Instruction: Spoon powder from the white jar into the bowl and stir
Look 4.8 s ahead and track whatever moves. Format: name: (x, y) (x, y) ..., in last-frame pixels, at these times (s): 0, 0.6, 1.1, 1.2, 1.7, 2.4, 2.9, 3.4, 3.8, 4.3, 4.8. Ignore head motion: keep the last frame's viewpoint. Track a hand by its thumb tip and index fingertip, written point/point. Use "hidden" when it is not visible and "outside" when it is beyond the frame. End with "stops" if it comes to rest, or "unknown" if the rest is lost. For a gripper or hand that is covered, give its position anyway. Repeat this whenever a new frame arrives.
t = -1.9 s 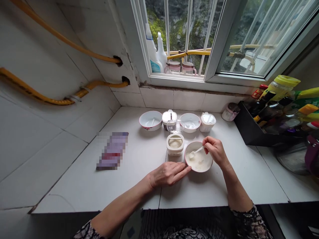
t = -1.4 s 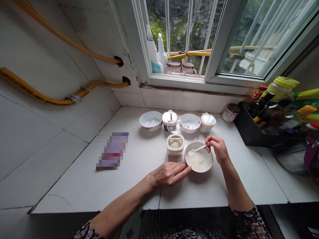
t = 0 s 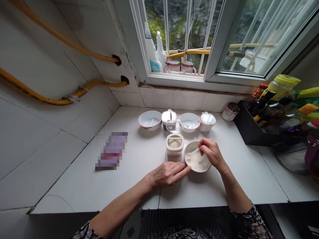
small white plastic spoon: (195, 152) (197, 147) (181, 144) (183, 142) (197, 151) (197, 154) (199, 147) (183, 141) (192, 142) (200, 154) (200, 151)
right hand: (202, 147)/(201, 150) (208, 142)/(207, 142) (192, 148)/(188, 151) (196, 147)/(192, 149) (204, 147)/(203, 150) (204, 149)/(201, 152) (210, 142)/(209, 143) (195, 144)/(192, 146) (204, 139)/(203, 139) (205, 148)/(205, 152) (209, 144)/(207, 146)

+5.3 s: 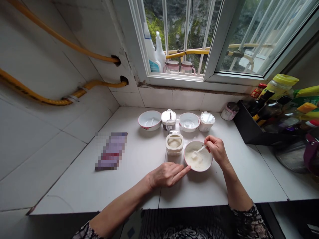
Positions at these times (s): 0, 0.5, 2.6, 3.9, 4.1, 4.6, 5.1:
right hand: (208, 143)/(205, 146) (209, 143)/(207, 143) (209, 142)/(207, 142) (207, 143)/(206, 144) (202, 147)/(200, 150) (205, 144)/(203, 147) (205, 144)/(203, 145)

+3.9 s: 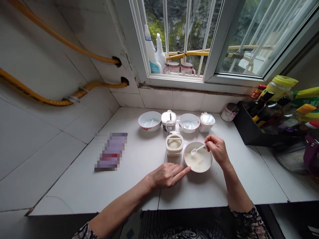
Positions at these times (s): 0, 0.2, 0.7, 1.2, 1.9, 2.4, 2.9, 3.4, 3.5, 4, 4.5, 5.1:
small white plastic spoon: (199, 149) (195, 153) (196, 151) (196, 150) (183, 141) (183, 142) (196, 147) (195, 150) (197, 150) (197, 147) (182, 143) (195, 154)
right hand: (207, 143)/(206, 145) (202, 148)/(200, 151) (205, 145)/(203, 148) (205, 145)/(203, 146) (195, 142)/(192, 144) (195, 149)/(190, 149) (205, 143)/(204, 144) (204, 145)/(202, 146) (206, 144)/(204, 145) (208, 141)/(206, 142) (194, 145)/(191, 147) (202, 149)/(200, 152)

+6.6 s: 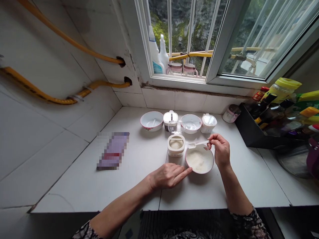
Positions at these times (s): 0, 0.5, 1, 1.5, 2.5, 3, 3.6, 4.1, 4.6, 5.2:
small white plastic spoon: (198, 144) (195, 154) (199, 151) (191, 139) (197, 156) (199, 151) (184, 144) (201, 148) (199, 152) (198, 145)
right hand: (210, 141)/(208, 141) (204, 148)/(201, 151) (209, 145)/(207, 146) (203, 140)/(201, 140) (203, 150)/(201, 154) (209, 144)/(208, 145) (197, 148)/(192, 151) (211, 143)/(209, 143) (205, 148)/(204, 151) (209, 142)/(207, 142)

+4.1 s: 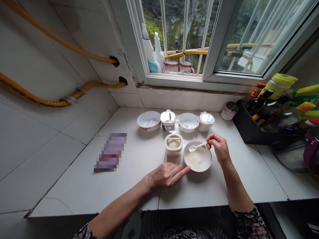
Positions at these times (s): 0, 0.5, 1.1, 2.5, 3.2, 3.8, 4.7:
small white plastic spoon: (198, 146) (197, 151) (196, 144) (195, 154) (196, 144) (186, 140) (199, 150)
right hand: (209, 141)/(207, 141) (203, 147)/(201, 149) (206, 140)/(205, 140) (202, 148)/(200, 151) (207, 140)/(206, 140) (199, 140)/(197, 141) (206, 145)/(203, 148)

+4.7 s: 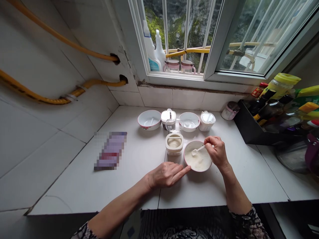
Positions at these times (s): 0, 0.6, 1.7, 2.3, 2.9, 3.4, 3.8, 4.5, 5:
small white plastic spoon: (199, 149) (195, 150) (187, 141) (194, 152) (198, 148) (197, 145) (183, 142) (192, 141) (202, 149)
right hand: (207, 144)/(204, 147) (206, 145)/(203, 146) (201, 141)/(199, 143) (202, 146)/(200, 150) (208, 143)/(206, 144) (209, 141)/(207, 142) (194, 144)/(190, 146) (204, 140)/(201, 140) (208, 145)/(206, 149)

